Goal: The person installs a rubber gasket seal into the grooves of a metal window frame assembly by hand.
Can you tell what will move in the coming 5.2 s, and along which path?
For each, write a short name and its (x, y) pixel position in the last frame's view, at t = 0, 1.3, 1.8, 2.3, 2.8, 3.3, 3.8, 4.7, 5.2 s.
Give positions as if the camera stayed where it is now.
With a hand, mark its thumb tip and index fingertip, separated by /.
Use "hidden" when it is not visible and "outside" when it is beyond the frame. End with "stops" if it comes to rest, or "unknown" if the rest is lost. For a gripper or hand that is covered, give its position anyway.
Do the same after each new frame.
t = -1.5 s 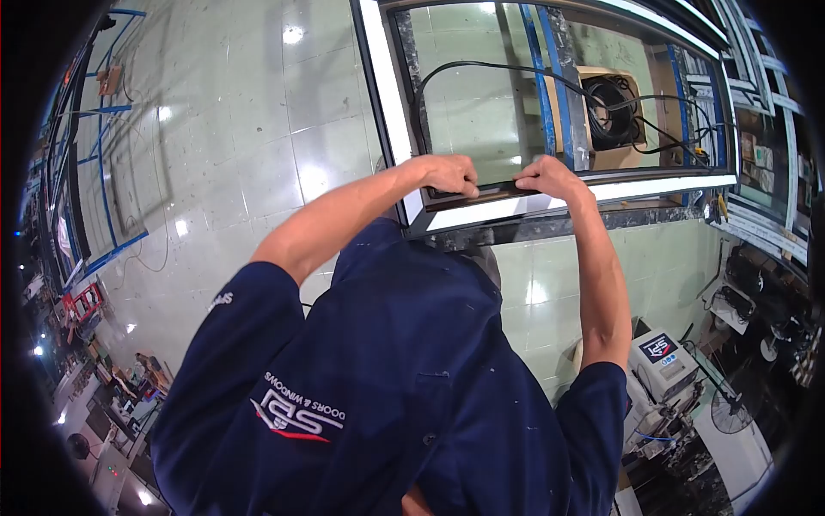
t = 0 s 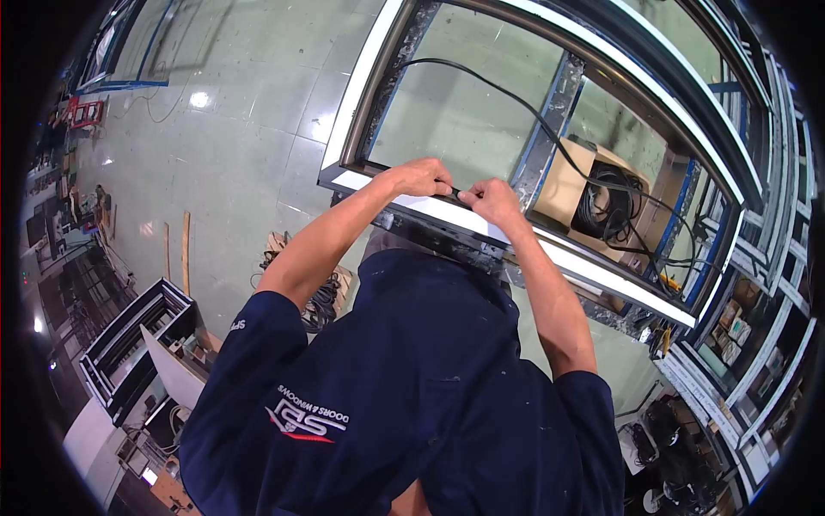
black rubber gasket strip: (516, 98) (510, 106) (509, 104) (502, 96) (496, 78) (500, 80) (510, 89) stops
left hand: (447, 194)/(447, 190) (494, 208)/(481, 207) (488, 204)/(460, 199) (373, 117)/(369, 105) (316, 134)/(319, 124) (325, 134)/(326, 121) (347, 110)/(343, 97) stops
right hand: (463, 197)/(471, 198) (546, 233)/(554, 232) (543, 234)/(553, 233) (518, 218)/(535, 217) (437, 187)/(459, 188) (365, 164)/(385, 163) (368, 111)/(383, 123) (360, 168)/(377, 164) (355, 159)/(375, 168)

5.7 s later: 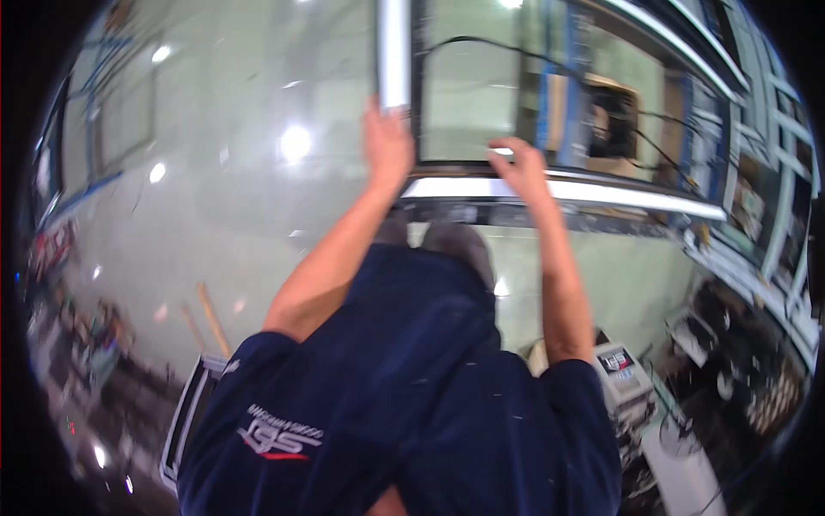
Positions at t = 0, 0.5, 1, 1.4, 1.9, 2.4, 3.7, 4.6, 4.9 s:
black rubber gasket strip: (503, 45) (503, 45) (503, 45) (503, 45) (503, 45) (511, 54) stops
black-handled scissors: hidden (713, 249) (706, 244) (702, 241) (702, 269) (602, 293) (303, 295) (319, 132) (336, 79)
left hand: (393, 111)/(373, 98) (387, 110)/(365, 99) (374, 126)/(339, 114) (399, 146)/(373, 135) (405, 127)/(392, 86) (417, 78)/(422, 77) (446, 75)/(444, 66) (424, 59)/(422, 53) (427, 58)/(427, 52)
right hand: (491, 155)/(492, 146) (684, 260)/(683, 257) (703, 253)/(704, 249) (696, 244)/(694, 242) (702, 260)/(699, 270) (593, 314)/(575, 299) (301, 295)/(294, 285) (295, 140)/(295, 136) (313, 92)/(306, 91)

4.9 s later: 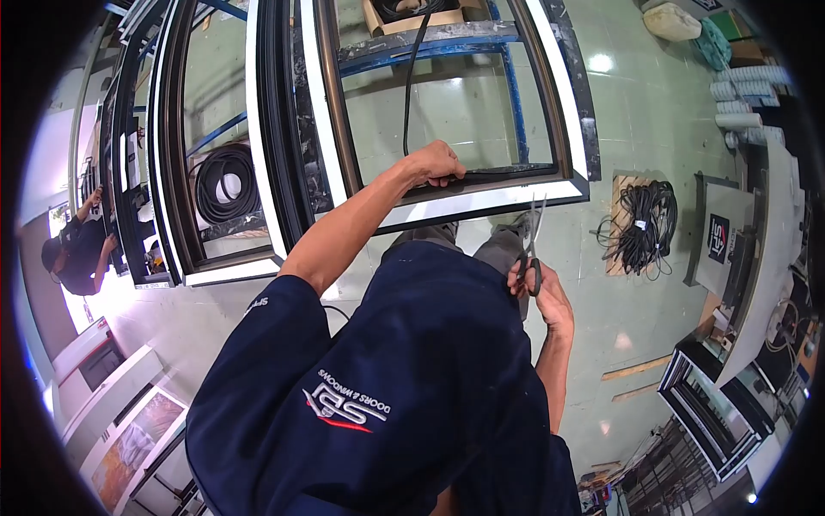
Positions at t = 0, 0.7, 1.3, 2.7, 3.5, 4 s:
black rubber gasket strip: (407, 97) (407, 98) (413, 101) (411, 114) stops
black-handled scissors: (531, 252) (504, 236) (483, 230) (481, 210) stops
right hand: (524, 267)/(515, 273) (497, 256)/(492, 264) (478, 243)/(476, 258) (472, 220)/(483, 241) stops

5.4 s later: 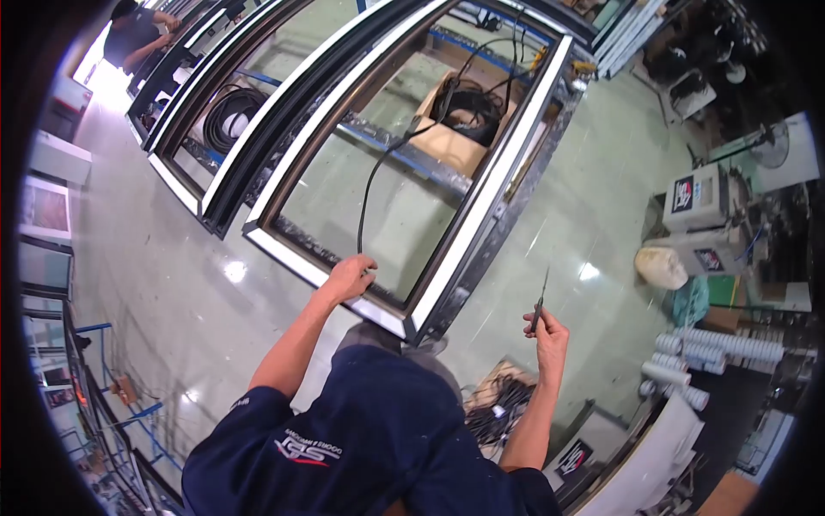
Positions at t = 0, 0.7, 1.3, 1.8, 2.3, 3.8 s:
black rubber gasket strip: (369, 187) (412, 152) (412, 152) (412, 152) (412, 152) (386, 282)
black-handled scissors: (539, 304) (599, 92) (589, 71) hidden hidden hidden
left hand: (370, 277)/(373, 270) (374, 269)/(359, 249) (345, 285)/(319, 278) (352, 266)/(328, 275) (330, 289)/(327, 292) (331, 268)/(331, 266)
right hand: (536, 314)/(534, 306) (600, 96)/(606, 98) (597, 73)/(602, 70) (577, 63)/(581, 62) (461, 154)/(455, 159) (347, 269)/(351, 259)

